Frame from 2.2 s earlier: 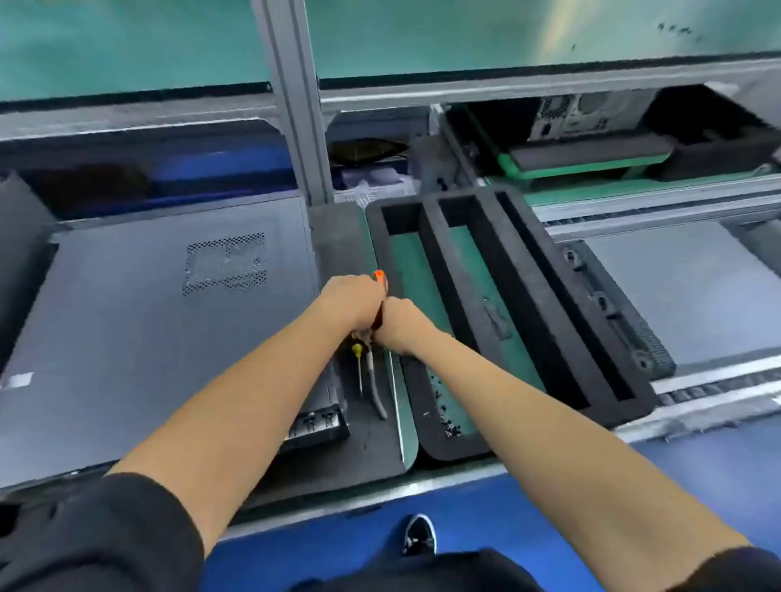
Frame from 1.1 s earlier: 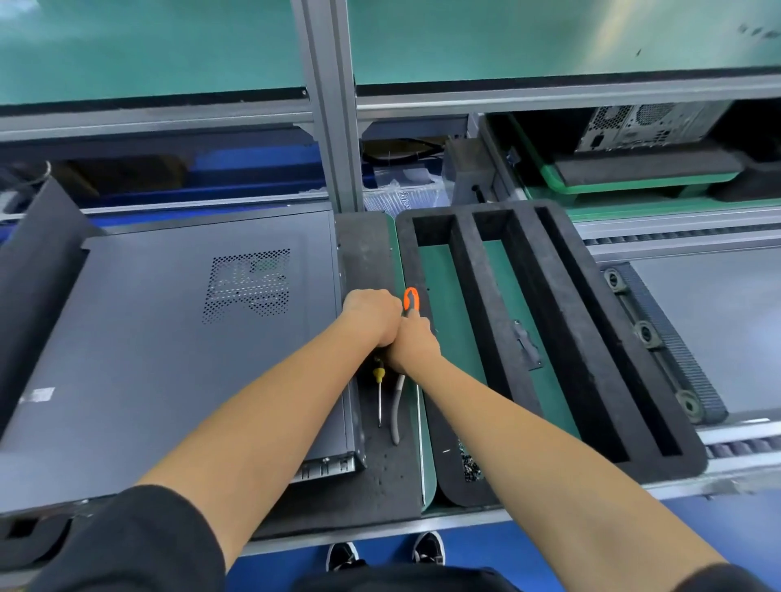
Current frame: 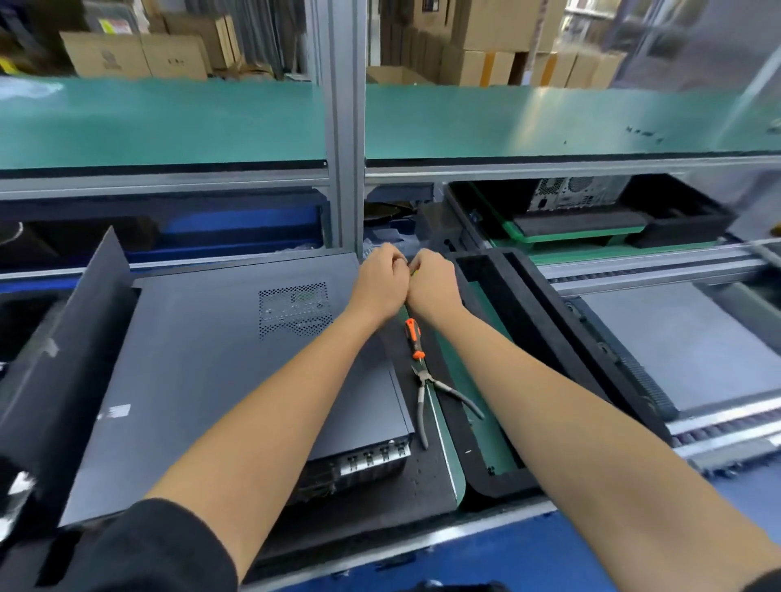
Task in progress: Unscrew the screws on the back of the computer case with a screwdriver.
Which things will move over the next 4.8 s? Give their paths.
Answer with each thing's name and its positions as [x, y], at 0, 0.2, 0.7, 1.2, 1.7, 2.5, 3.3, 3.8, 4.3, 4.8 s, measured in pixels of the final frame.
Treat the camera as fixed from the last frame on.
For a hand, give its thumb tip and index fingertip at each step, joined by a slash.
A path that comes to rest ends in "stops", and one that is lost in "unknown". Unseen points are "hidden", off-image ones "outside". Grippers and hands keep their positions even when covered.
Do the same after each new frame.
yellow-handled screwdriver: hidden hidden [350, 408] [391, 524] [419, 522] [410, 514] [417, 545] [408, 493] [405, 555] [421, 525]
left hand: [396, 259]/[402, 266] [372, 273]/[372, 276] [348, 361]/[349, 368] [353, 441]/[367, 427] [382, 462]/[388, 433] [381, 455]/[381, 431] [381, 445]/[381, 427] [383, 444]/[381, 428] [375, 442]/[382, 428] [374, 441]/[381, 427]
right hand: [413, 274]/[413, 279] [389, 300]/[403, 304] [339, 408]/[350, 406] [381, 503]/[389, 530] [424, 514]/[421, 542] [413, 509]/[407, 529] [405, 511]/[398, 529] [401, 521]/[410, 516] [401, 534]/[375, 513] [409, 527]/[420, 535]

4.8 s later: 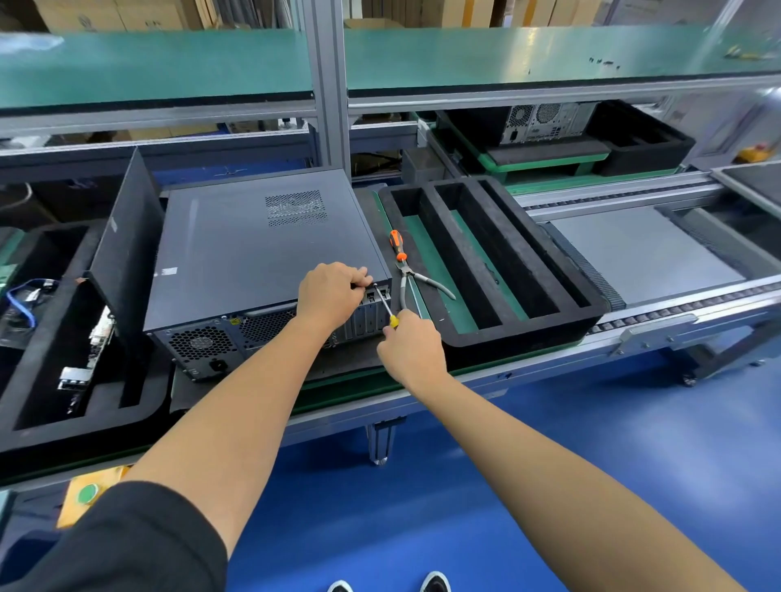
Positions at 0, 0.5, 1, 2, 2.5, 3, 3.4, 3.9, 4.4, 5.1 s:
left hand: [360, 279]/[365, 273] [359, 278]/[366, 273] [369, 291]/[365, 310] [375, 290]/[377, 291] [374, 300]/[381, 293] [377, 294]/[382, 291] [376, 295]/[383, 291] [375, 297]/[382, 290] [377, 285]/[382, 289] [377, 288]/[385, 290]
right hand: [387, 331]/[395, 334] [394, 323]/[389, 336] [397, 326]/[387, 339] [380, 333]/[379, 337] [398, 330]/[386, 341] [388, 325]/[398, 326] [391, 332]/[392, 339] [395, 331]/[398, 337] [391, 328]/[394, 321] [386, 325]/[395, 330]

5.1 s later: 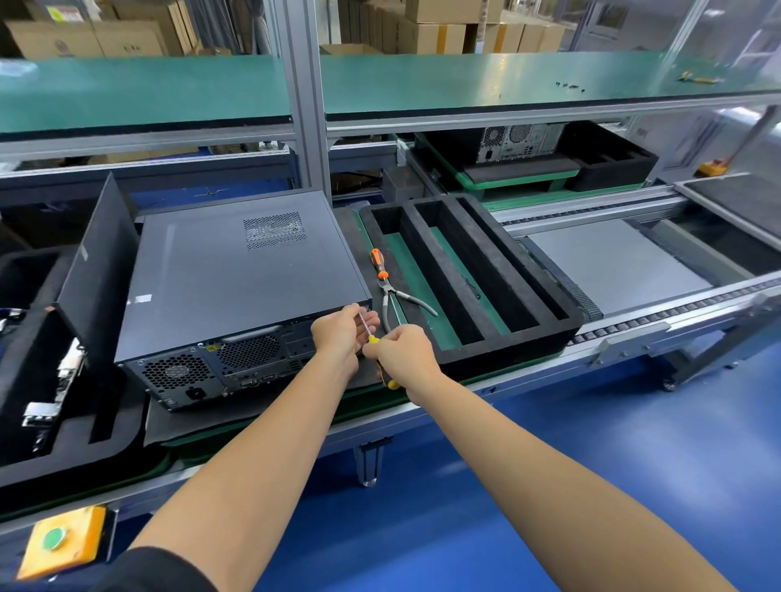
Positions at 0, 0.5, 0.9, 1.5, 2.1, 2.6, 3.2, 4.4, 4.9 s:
yellow-handled screwdriver: [373, 341] [370, 333] [392, 337] [445, 293] [455, 273] [417, 236] [234, 305] [216, 389] [216, 388]
left hand: [358, 308]/[366, 311] [359, 310]/[364, 313] [367, 301]/[380, 305] [417, 311]/[420, 311] [449, 293]/[448, 293] [400, 251]/[409, 252] [209, 319]/[220, 321] [199, 357]/[210, 366] [197, 354]/[206, 354]
right hand: [367, 346]/[375, 351] [362, 342]/[370, 348] [392, 352]/[403, 353] [424, 312]/[428, 314] [454, 288]/[464, 288] [420, 253]/[426, 247] [228, 321]/[233, 321] [199, 378]/[196, 379] [198, 378]/[201, 367]

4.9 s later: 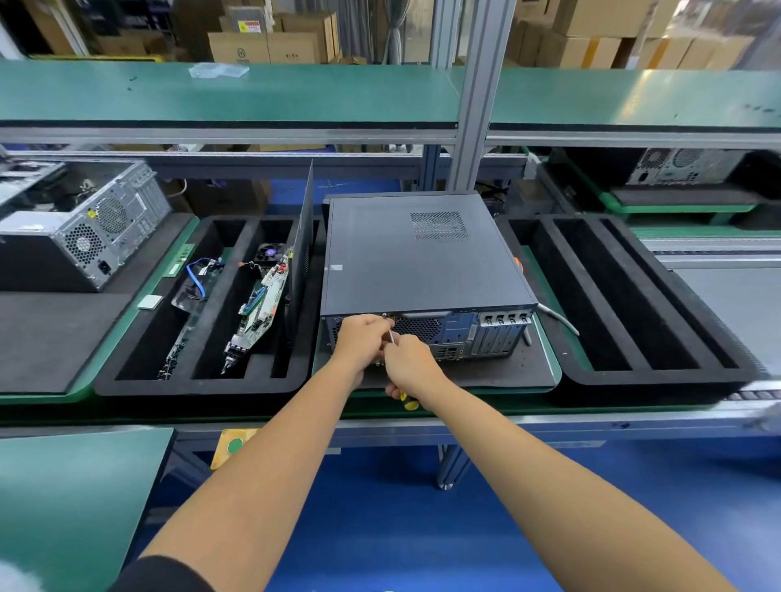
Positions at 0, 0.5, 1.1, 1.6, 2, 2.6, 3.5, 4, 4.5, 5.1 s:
yellow-handled screwdriver: [397, 354] [395, 346] [393, 360] [395, 362] [387, 359] [390, 361] [395, 356] [387, 357] [399, 352] [431, 307]
left hand: [388, 321]/[398, 323] [391, 320]/[396, 327] [386, 319]/[394, 327] [380, 321]/[393, 324] [400, 322]/[393, 333] [392, 320]/[392, 327] [391, 315]/[388, 321] [383, 315]/[389, 326] [390, 317]/[386, 320] [389, 268]/[401, 274]
right hand: [389, 341]/[383, 334] [390, 343]/[382, 345] [382, 369]/[374, 373] [389, 373]/[376, 381] [364, 379]/[374, 370] [367, 379]/[384, 375] [372, 372]/[374, 376] [369, 373]/[385, 374] [376, 378]/[386, 372] [411, 306]/[415, 318]

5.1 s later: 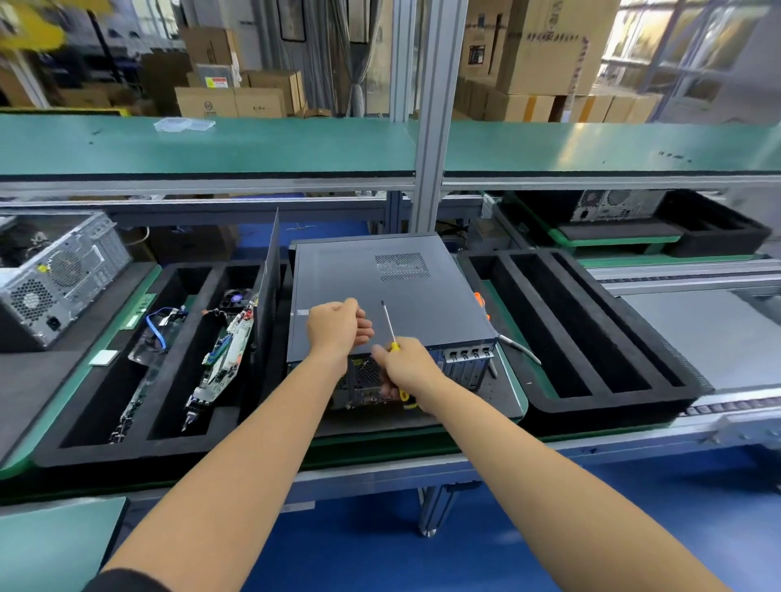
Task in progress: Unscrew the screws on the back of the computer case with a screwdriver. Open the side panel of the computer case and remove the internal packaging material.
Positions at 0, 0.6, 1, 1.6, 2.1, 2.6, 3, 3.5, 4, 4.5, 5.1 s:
yellow-handled screwdriver: [395, 348] [501, 292] [558, 287] [556, 291] [512, 284] hidden hidden hidden hidden hidden hidden
left hand: [353, 312]/[365, 317] [473, 307]/[476, 304] [540, 299]/[543, 299] [539, 300]/[546, 302] [499, 289]/[508, 291] [481, 290]/[481, 294] [479, 271]/[482, 275] [406, 282]/[407, 287] [388, 334]/[387, 308] [373, 354]/[375, 309] [379, 355]/[378, 312]
right hand: [376, 348]/[381, 360] [478, 300]/[487, 303] [552, 298]/[557, 297] [556, 302]/[565, 296] [511, 293]/[518, 293] [475, 315]/[470, 317] [472, 292]/[468, 294] [413, 296]/[412, 285] [389, 359]/[393, 307] [401, 359]/[394, 310] [387, 349]/[395, 310]

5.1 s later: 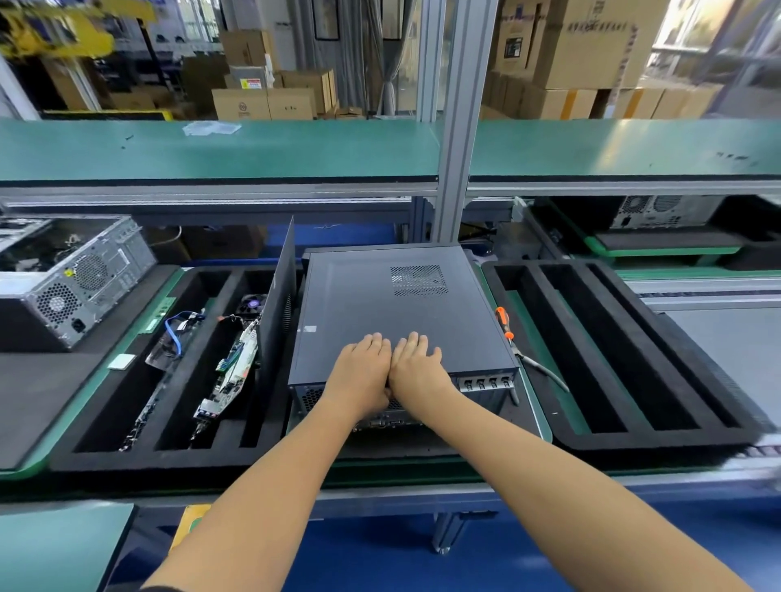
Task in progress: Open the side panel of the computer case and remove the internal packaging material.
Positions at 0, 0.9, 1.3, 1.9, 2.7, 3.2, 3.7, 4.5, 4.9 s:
dark gray vented side panel: [395, 309] [396, 314] [395, 308] [403, 301] [400, 310] [431, 294] [552, 295] [634, 267] [679, 261]
left hand: [388, 379]/[388, 332] [385, 381]/[388, 335] [380, 367]/[392, 327] [404, 366]/[389, 319] [322, 312]/[319, 330] [347, 291]/[345, 306] [494, 278]/[495, 282] [623, 238]/[629, 227] [685, 221]/[697, 216]
right hand: [396, 372]/[407, 330] [402, 375]/[405, 335] [405, 367]/[408, 332] [430, 371]/[430, 342] [487, 313]/[499, 307] [531, 319]/[546, 328] [664, 335]/[664, 349] [673, 317]/[668, 320] [690, 265]/[688, 281]

